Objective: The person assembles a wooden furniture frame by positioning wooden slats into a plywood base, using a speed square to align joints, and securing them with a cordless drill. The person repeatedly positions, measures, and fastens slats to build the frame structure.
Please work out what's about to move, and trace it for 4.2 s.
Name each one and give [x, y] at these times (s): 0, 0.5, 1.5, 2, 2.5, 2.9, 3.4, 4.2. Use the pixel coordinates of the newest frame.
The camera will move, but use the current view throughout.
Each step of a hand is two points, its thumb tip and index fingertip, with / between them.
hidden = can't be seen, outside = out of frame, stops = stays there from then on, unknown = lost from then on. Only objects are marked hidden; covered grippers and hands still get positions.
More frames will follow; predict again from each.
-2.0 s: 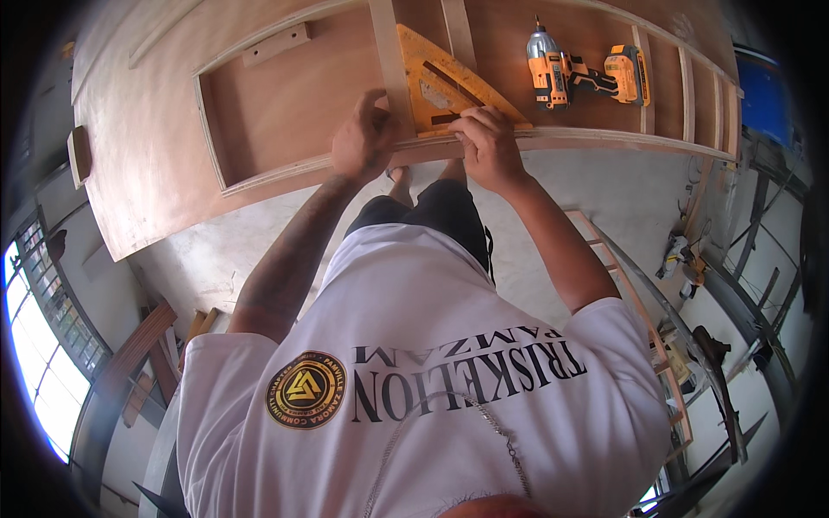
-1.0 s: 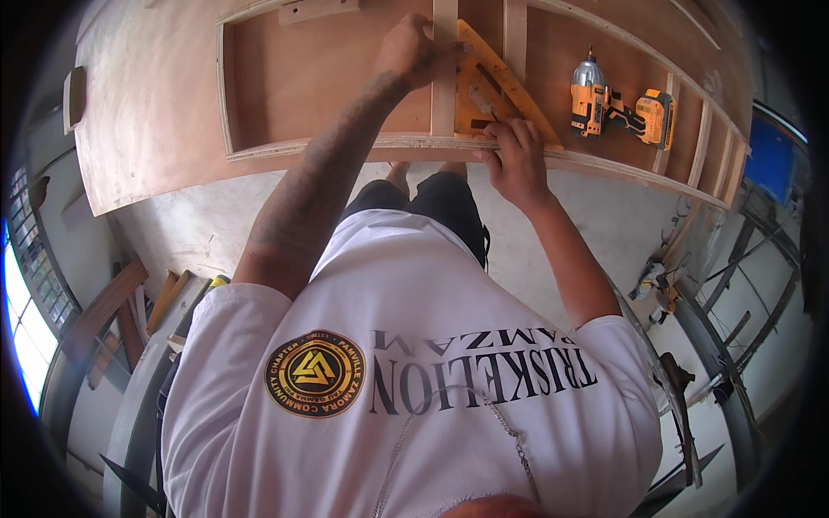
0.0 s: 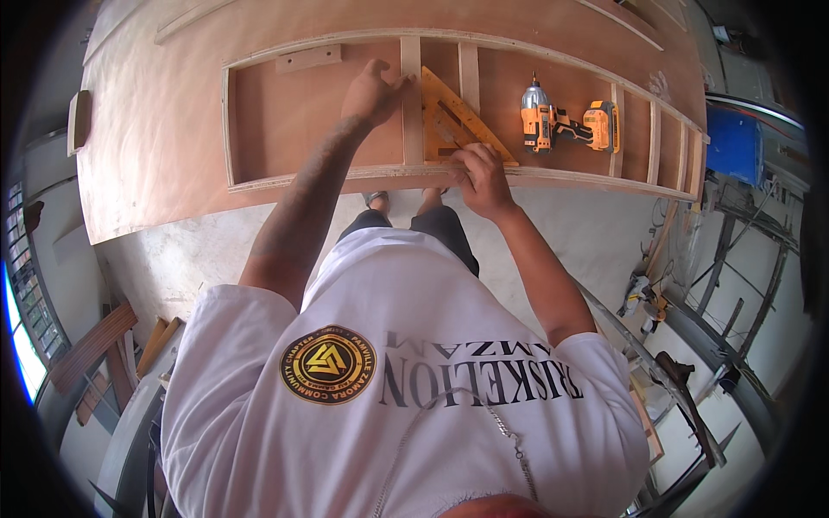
orange speed square: [453, 123] [456, 70] outside stops
ladder-like wooden frame: [469, 106] [469, 106] [469, 106] [469, 106] [469, 106] [465, 105] [473, 93] [481, 133]
left hand: [411, 84]/[387, 69] [479, 133]/[458, 70] outside [317, 54]/[304, 41] [358, 51]/[366, 18] [358, 44]/[360, 34] [358, 20]/[360, 11] [393, 142]/[413, 94]
right hand: [454, 170]/[457, 160] [468, 102]/[466, 91] [535, 74]/[532, 68] [528, 73]/[523, 69] [527, 75]/[526, 63] [529, 70]/[526, 63] [644, 84]/[644, 80] [693, 169]/[693, 163]

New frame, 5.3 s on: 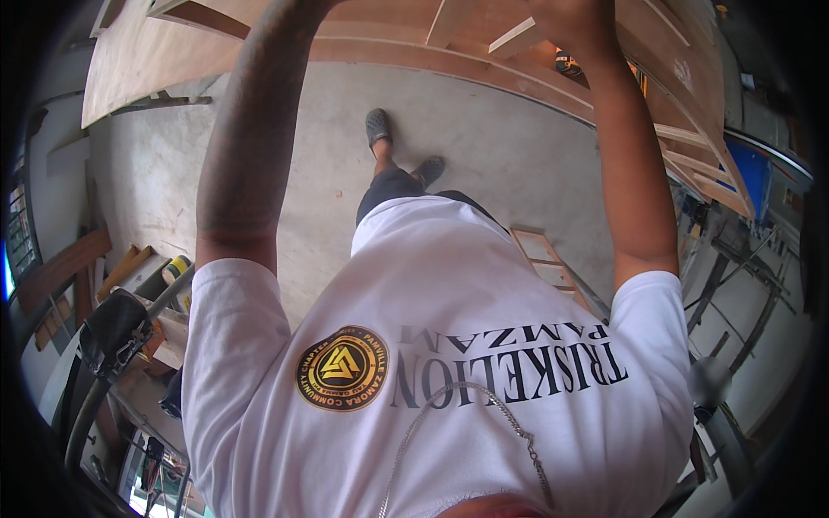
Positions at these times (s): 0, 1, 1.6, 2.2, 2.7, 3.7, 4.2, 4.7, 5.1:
ladder-like wooden frame: [512, 41] [505, 40] [512, 39] [512, 38] [513, 37] [512, 38] [526, 46] [585, 50] [546, 36]
right hand: outside outside outside outside outside outside outside outside [575, 84]/[572, 69]

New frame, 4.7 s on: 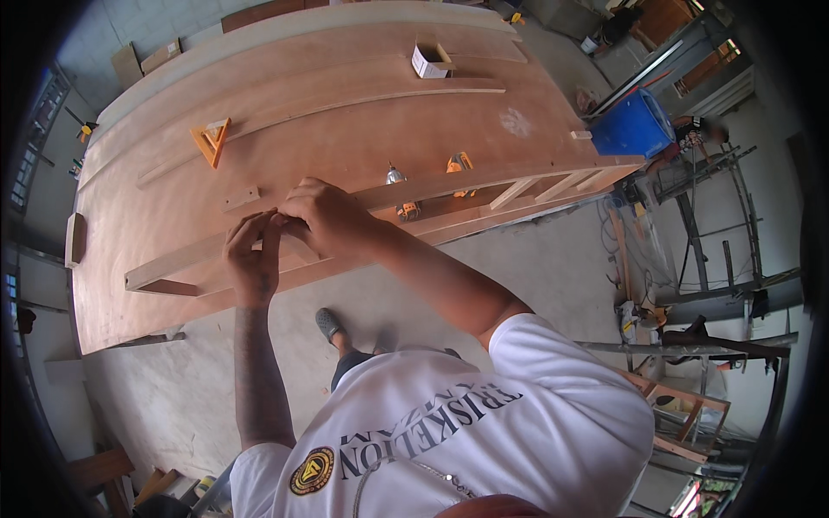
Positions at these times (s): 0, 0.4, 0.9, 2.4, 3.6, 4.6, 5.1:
orange cordless drill: [427, 192] [427, 192] [426, 186] [318, 169] [317, 152] [262, 196] [270, 193]
ladder-like wooden frame: [376, 220] [351, 228] [344, 229] [305, 240] [313, 233] [319, 236] [322, 236]
left hand: [276, 219]/[273, 213] [281, 218]/[276, 216] [281, 220]/[278, 220] [298, 218]/[291, 216] [301, 216]/[294, 214] [292, 235]/[283, 220] [287, 235]/[281, 224]
right hand: [281, 228]/[285, 221] [415, 226]/[406, 216] [432, 194]/[415, 170] [371, 197]/[355, 172] [364, 167]/[340, 145] [315, 182]/[285, 171] [326, 179]/[306, 164]

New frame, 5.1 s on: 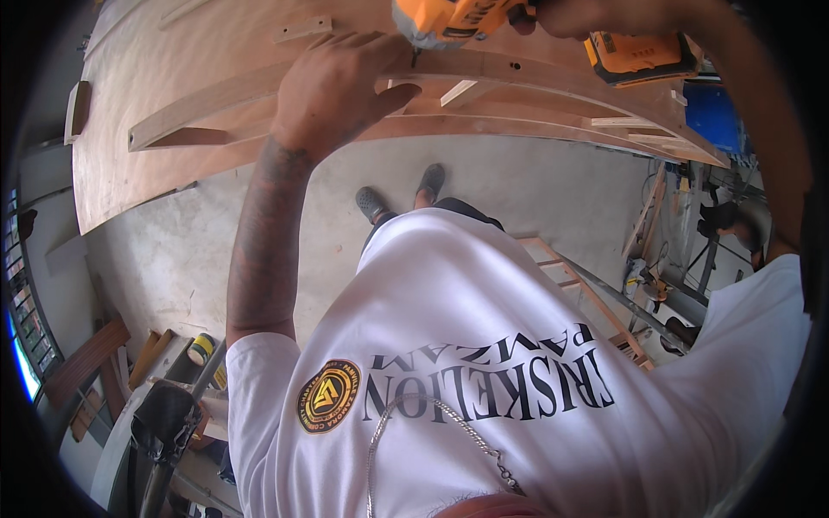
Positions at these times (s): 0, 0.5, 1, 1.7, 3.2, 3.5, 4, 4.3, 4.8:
orange cordless drill: [505, 18] [491, 20] outside [566, 3] [586, 16] [590, 10] [589, 24] [561, 29] [530, 28]
ladder-like wooden frame: [459, 93] [455, 92] [434, 98] [437, 105] [437, 104] [441, 105] [443, 97] [445, 91] [436, 94]
small dark screw: [413, 60] [421, 63] [430, 66] [436, 71] hidden hidden hidden hidden hidden
left hand: [405, 78]/[400, 62] [406, 78]/[402, 67] [420, 76]/[415, 63] [424, 69]/[411, 73] [413, 65]/[409, 68] [414, 63]/[408, 59] [417, 68]/[409, 59] [423, 68]/[417, 53] [419, 75]/[412, 50]
right hand: [546, 36]/[505, 1] [574, 26]/outside [607, 37]/outside [627, 52]/[583, 5] [624, 55]/outside [626, 52]/outside [611, 48]/outside [565, 41]/[524, 6] [539, 39]/[493, 3]

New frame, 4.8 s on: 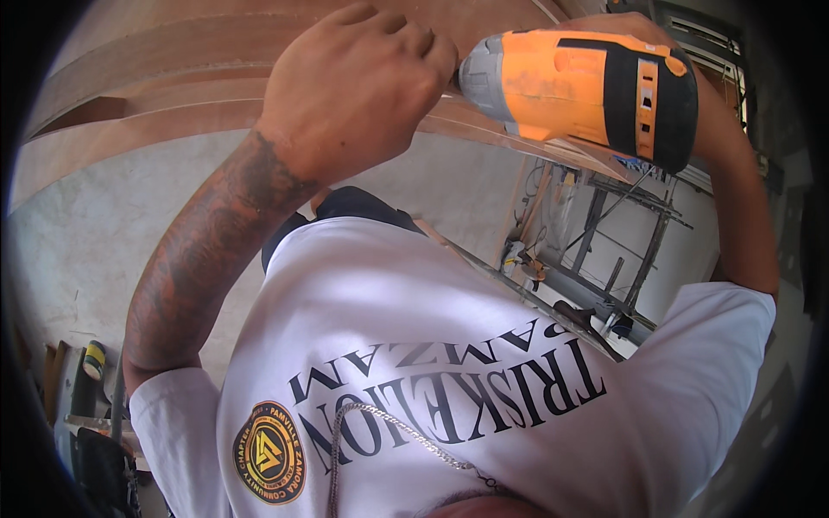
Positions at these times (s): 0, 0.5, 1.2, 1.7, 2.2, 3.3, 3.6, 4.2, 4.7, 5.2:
orange cordless drill: [586, 93] [590, 95] [571, 72] [605, 46] [497, 30] [500, 40] stops
ladder-like wooden frame: [443, 110] [444, 116] [445, 99] [446, 105] [450, 93] [515, 110] [529, 204] [424, 201] [425, 193] [468, 181]
left hand: [425, 79]/[433, 49] [425, 77]/[425, 52] [421, 73]/[417, 46] [416, 57]/[401, 43] [381, 60]/[375, 42] [477, 52]/[524, 3] [509, 164]/[531, 99] [389, 305]/[414, 241] [244, 264]/[185, 197] [220, 187]/[209, 106]
right hand: [582, 101]/[556, 44] [589, 107]/[561, 42] [598, 118]/[562, 37] [593, 66]/[591, 28] [487, 38]/[474, 5] [416, 216]/[417, 200] [418, 181]/[412, 158] [438, 193]/[432, 162] [511, 184]/[513, 169] [612, 225]/[626, 209]

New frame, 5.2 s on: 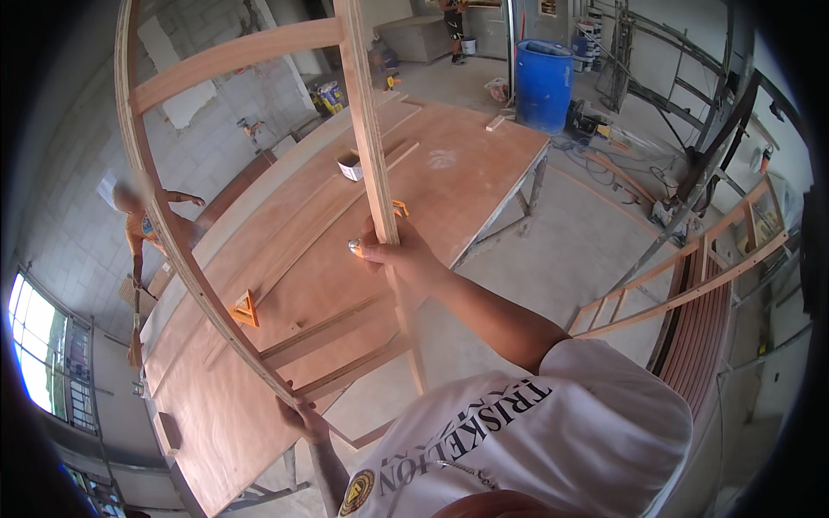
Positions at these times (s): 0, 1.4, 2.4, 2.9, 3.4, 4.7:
ladder-like wooden frame: [330, 330] [326, 305] [443, 328] [438, 364] [421, 390] [382, 454]
ladder-like wooden frame: [686, 269] [686, 269] [682, 264] [682, 247] [640, 220] [438, 175]
left hand: [294, 397]/[287, 383] [282, 383]/[273, 387] [356, 410]/[351, 402] [369, 415]/[367, 411] [376, 422]/[372, 418] [362, 479]/[356, 474]
right hand: [367, 253]/[369, 234] [557, 239]/[578, 221] [716, 261]/[722, 268] [670, 240]/[669, 252] [612, 241]/[611, 251] [453, 139]/[468, 142]

